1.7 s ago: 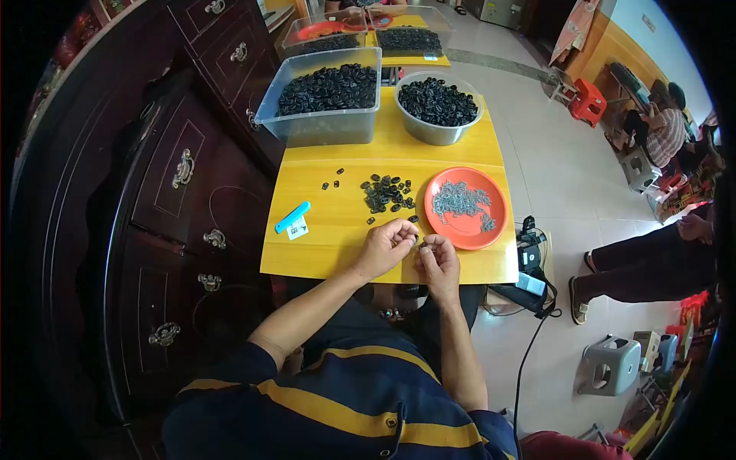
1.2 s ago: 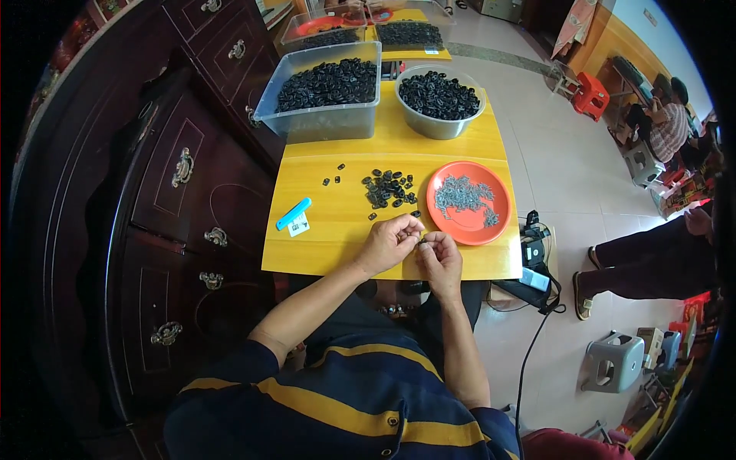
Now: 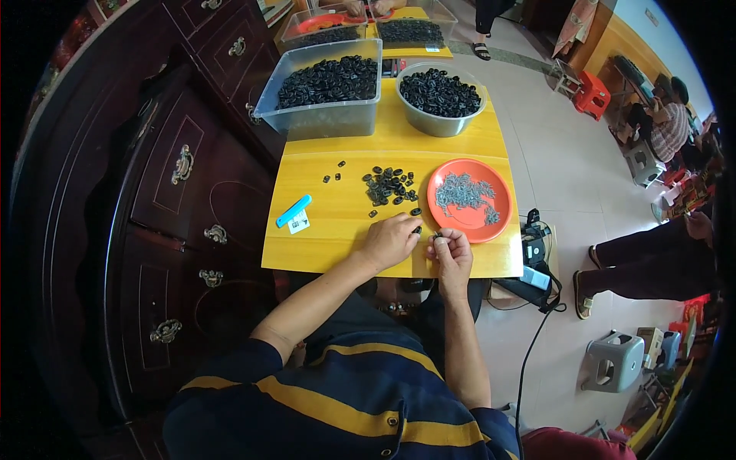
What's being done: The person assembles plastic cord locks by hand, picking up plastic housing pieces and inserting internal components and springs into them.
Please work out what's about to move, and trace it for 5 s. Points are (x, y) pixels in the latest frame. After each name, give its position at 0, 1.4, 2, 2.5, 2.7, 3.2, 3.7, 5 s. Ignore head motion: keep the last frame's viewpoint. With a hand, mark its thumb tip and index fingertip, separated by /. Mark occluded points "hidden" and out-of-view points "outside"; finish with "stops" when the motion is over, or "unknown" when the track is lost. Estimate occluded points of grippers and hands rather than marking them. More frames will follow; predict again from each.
left hand: (417, 235)/(420, 223) (416, 238)/(423, 226) (417, 236)/(425, 225) (419, 237)/(428, 225) (420, 238)/(428, 228) (420, 238)/(431, 230) (420, 241)/(431, 234) (420, 239)/(424, 228)
right hand: (440, 238)/(441, 232) (439, 239)/(437, 231) (439, 239)/(437, 232) (437, 239)/(436, 232) (435, 240)/(434, 233) (431, 239)/(430, 235) stops

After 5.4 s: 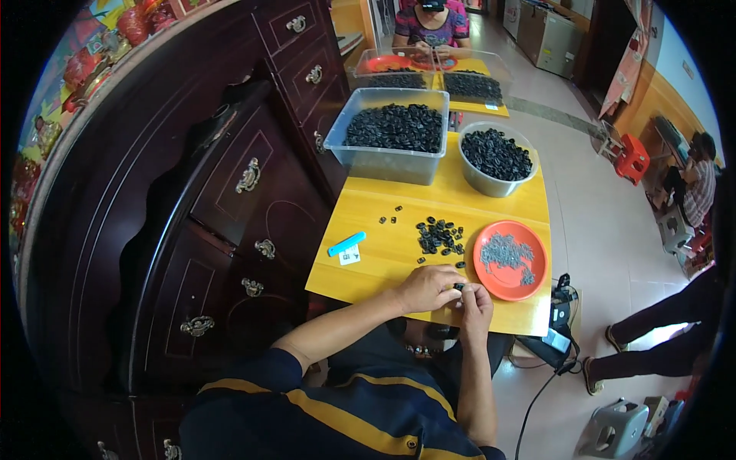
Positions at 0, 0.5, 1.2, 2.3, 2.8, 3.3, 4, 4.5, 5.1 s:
small black cord lock insert: hidden hidden hidden hidden (460, 289) (477, 289) stops
left hand: (457, 293)/(463, 282) (416, 175)/(420, 161) (449, 270)/(451, 263) (443, 271)/(440, 267) (462, 287)/(458, 289) (486, 275)/(483, 276) (497, 267)/(496, 264) stops
right hand: (468, 285)/(463, 292) (459, 288)/(452, 294) (458, 291)/(452, 294) (457, 291)/(451, 294) (465, 291)/(466, 288) (475, 297)/(479, 290) (468, 297)/(470, 290) (468, 298)/(470, 290) unknown

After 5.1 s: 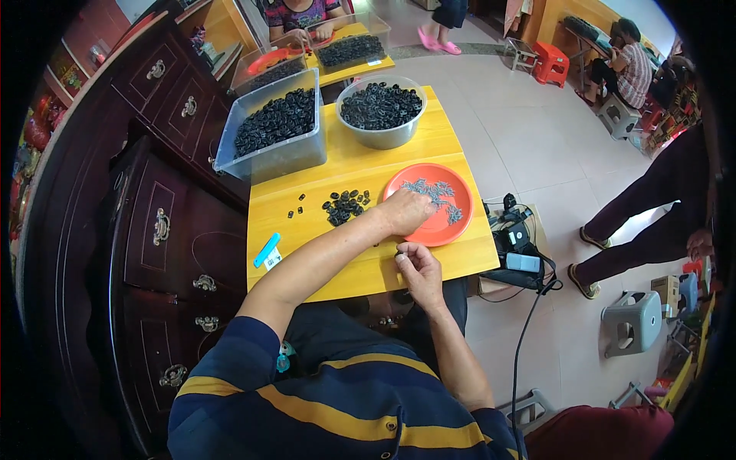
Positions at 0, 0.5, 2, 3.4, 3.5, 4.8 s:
small black cord lock insert: (403, 251) (405, 250) (382, 255) (382, 261) (382, 260) (387, 257)
tiny metal spring: hidden (429, 209) (378, 252) (377, 257) (377, 257) hidden
left hand: (421, 215)/(420, 214) (424, 211)/(424, 207) (379, 255)/(379, 240) (375, 257)/(375, 246) (375, 256)/(375, 246) (369, 234)/(373, 226)

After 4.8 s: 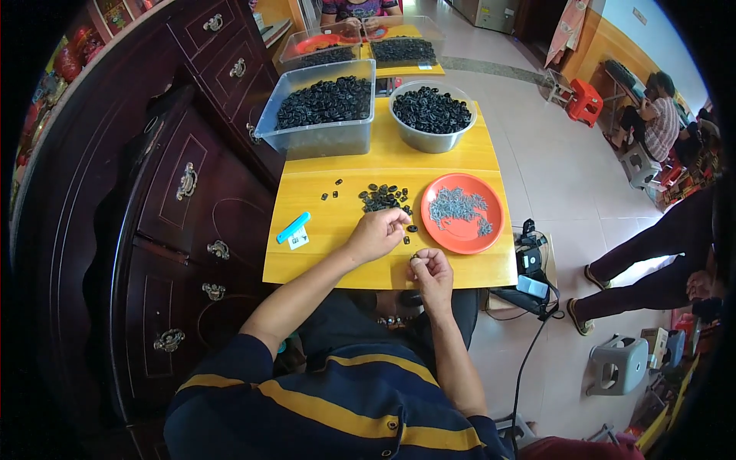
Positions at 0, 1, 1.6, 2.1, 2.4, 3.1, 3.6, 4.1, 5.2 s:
black oval cord lock housing: (412, 229) (413, 226) (412, 253) (408, 250) (408, 249) (412, 254) (414, 254) (411, 254) (413, 247)
left hand: (402, 231)/(406, 225) (408, 226)/(408, 224) (409, 248)/(416, 244) (407, 256)/(413, 247) (406, 254)/(411, 244) (408, 257)/(413, 249) (412, 265)/(419, 246) (411, 261)/(414, 245) (412, 254)/(417, 232)

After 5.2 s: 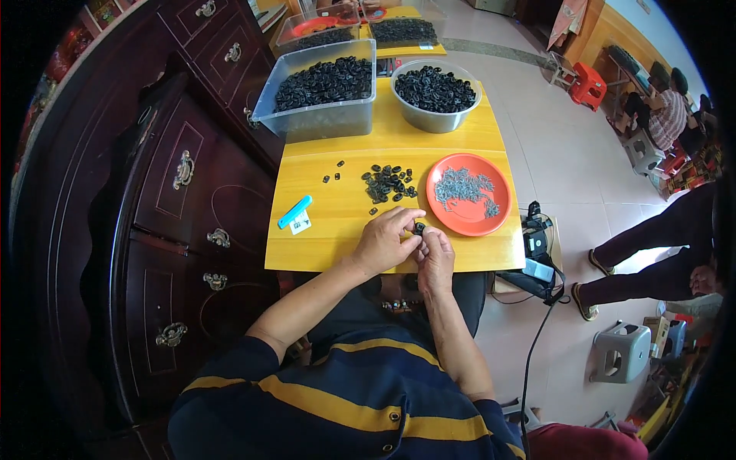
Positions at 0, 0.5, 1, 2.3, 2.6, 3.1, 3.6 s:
left hand: (418, 236)/(423, 214) (417, 235)/(421, 214) (416, 236)/(420, 218) (415, 239)/(418, 223) (414, 239)/(419, 223) (415, 240)/(417, 228) (415, 240)/(416, 231)

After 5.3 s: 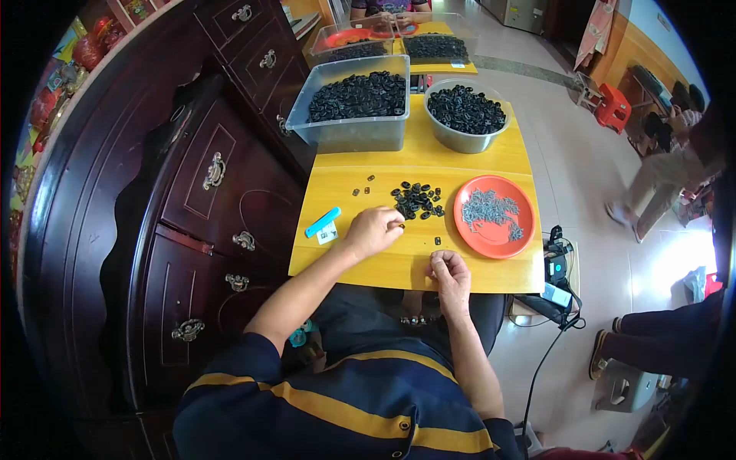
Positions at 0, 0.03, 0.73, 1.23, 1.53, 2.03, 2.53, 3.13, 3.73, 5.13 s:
small black cord lock insert: (401, 227) (401, 227) (437, 253) (466, 259) (467, 261) (465, 260) hidden hidden hidden (441, 253)
left hand: (400, 225)/(401, 216) (401, 233)/(401, 224) (432, 251)/(429, 250) (461, 255)/(458, 259) (471, 232)/(471, 229) (471, 227)/(468, 225) (481, 231)/(486, 228) (473, 253)/(477, 255) (465, 252)/(460, 251) (429, 247)/(430, 248)
right hand: (436, 258)/(433, 258) (436, 258)/(433, 258) (438, 257)/(438, 252) (460, 264)/(464, 256) (463, 266)/(465, 260) (461, 264)/(463, 259) (477, 264)/(476, 261) (476, 260)/(470, 260) (471, 260)/(472, 259) (439, 258)/(440, 251)

